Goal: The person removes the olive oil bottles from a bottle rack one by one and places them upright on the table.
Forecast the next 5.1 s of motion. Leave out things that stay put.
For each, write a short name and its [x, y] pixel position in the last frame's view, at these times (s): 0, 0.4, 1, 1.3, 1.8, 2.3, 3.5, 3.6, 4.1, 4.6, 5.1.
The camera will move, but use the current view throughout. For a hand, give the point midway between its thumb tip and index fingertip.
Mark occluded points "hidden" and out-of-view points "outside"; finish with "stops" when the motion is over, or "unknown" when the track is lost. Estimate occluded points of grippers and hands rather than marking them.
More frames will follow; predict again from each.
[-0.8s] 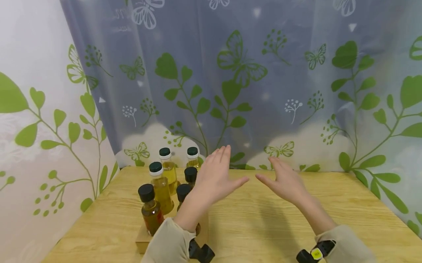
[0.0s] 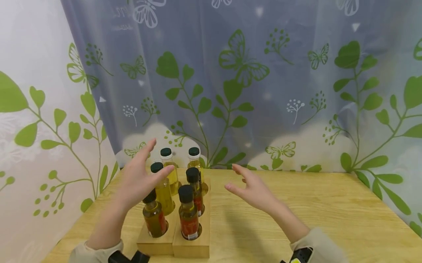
wooden bottle rack: [175, 221] [175, 221] [175, 221] [175, 221] [175, 220] [174, 222] [181, 220] [183, 220] [195, 218] [210, 216] [222, 215]
light olive oil bottle with white neck: [196, 165] [196, 165] [196, 165] [196, 165] [196, 166] [195, 165] [201, 166] [203, 165] [213, 164] [227, 164] [236, 165]
dark olive oil bottle with red label: [196, 191] [196, 191] [196, 191] [196, 191] [196, 192] [195, 192] [202, 191] [203, 191] [215, 188] [231, 186] [240, 180]
dark olive oil bottle with red label: [189, 214] [189, 214] [189, 214] [189, 214] [189, 215] [188, 214] [194, 214] [196, 213] [209, 212] [226, 210] [238, 210]
light olive oil bottle with white neck: [170, 172] [170, 172] [170, 172] [170, 172] [170, 171] [170, 171] [176, 170] [178, 169] [189, 168] [202, 164] [213, 161]
left hand: [168, 151] [145, 171] [142, 203] [147, 213] [156, 220] [158, 218] [161, 217] [163, 217] [172, 216] [187, 213] [196, 212]
right hand: [228, 172] [221, 181] [213, 201] [209, 213] [207, 220] [207, 220] [212, 219] [213, 219] [225, 217] [239, 217] [249, 216]

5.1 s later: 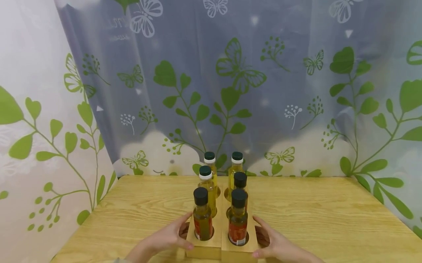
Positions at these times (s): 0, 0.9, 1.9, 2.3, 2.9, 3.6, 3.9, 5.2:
wooden bottle rack: [222, 224] [239, 226] stops
light olive oil bottle with white neck: [235, 172] [250, 175] [250, 174] [250, 174] [250, 174] [249, 174] [250, 174] [270, 164]
dark olive oil bottle with red label: [239, 187] [254, 191] stops
dark olive oil bottle with red label: [238, 218] [257, 221] stops
light olive oil bottle with white neck: [212, 167] [226, 167] stops
left hand: [196, 221] [210, 223] stops
right hand: [250, 224] [267, 226] [268, 226] [268, 223] [270, 186] [255, 172] [252, 173] [272, 159]

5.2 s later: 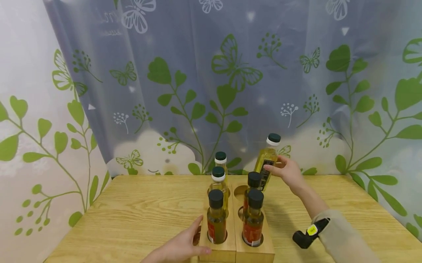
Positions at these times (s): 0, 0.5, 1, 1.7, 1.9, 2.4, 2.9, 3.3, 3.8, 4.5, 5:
light olive oil bottle with white neck: [266, 163] [284, 175] [299, 185] [315, 182] stops
right hand: [268, 158] [285, 166] [299, 177] [312, 175] [313, 175] [315, 175] [318, 179] [305, 183] [272, 185] [251, 195] [254, 186]

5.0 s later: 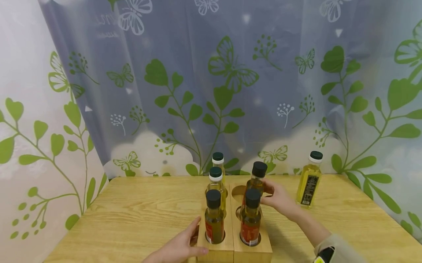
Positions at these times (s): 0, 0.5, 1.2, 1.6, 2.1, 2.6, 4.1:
dark olive oil bottle with red label: [255, 186] [271, 186] [304, 192] [315, 197] [322, 199] stops
right hand: [251, 186] [266, 179] [300, 182] [311, 188] [318, 191] [317, 190] [310, 201]

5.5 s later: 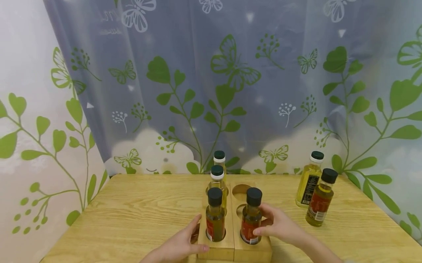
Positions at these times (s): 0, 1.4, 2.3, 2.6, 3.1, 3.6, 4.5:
dark olive oil bottle with red label: [251, 217] [266, 205] [312, 205] [324, 212] [333, 216] [338, 218] [339, 216]
right hand: [249, 211] [263, 197] [305, 197] [316, 201] [329, 205] [334, 206] [340, 206]

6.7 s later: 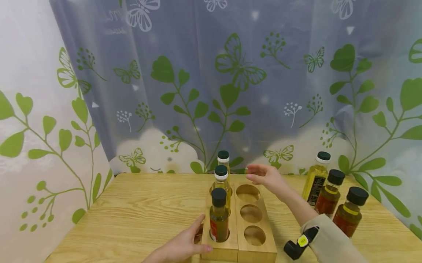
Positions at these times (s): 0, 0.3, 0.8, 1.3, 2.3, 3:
light olive oil bottle with white neck: [224, 164] [224, 164] [224, 165] [224, 166] [246, 165] [276, 166]
right hand: [245, 170] [235, 170] [227, 171] [226, 172] [246, 155] [276, 156]

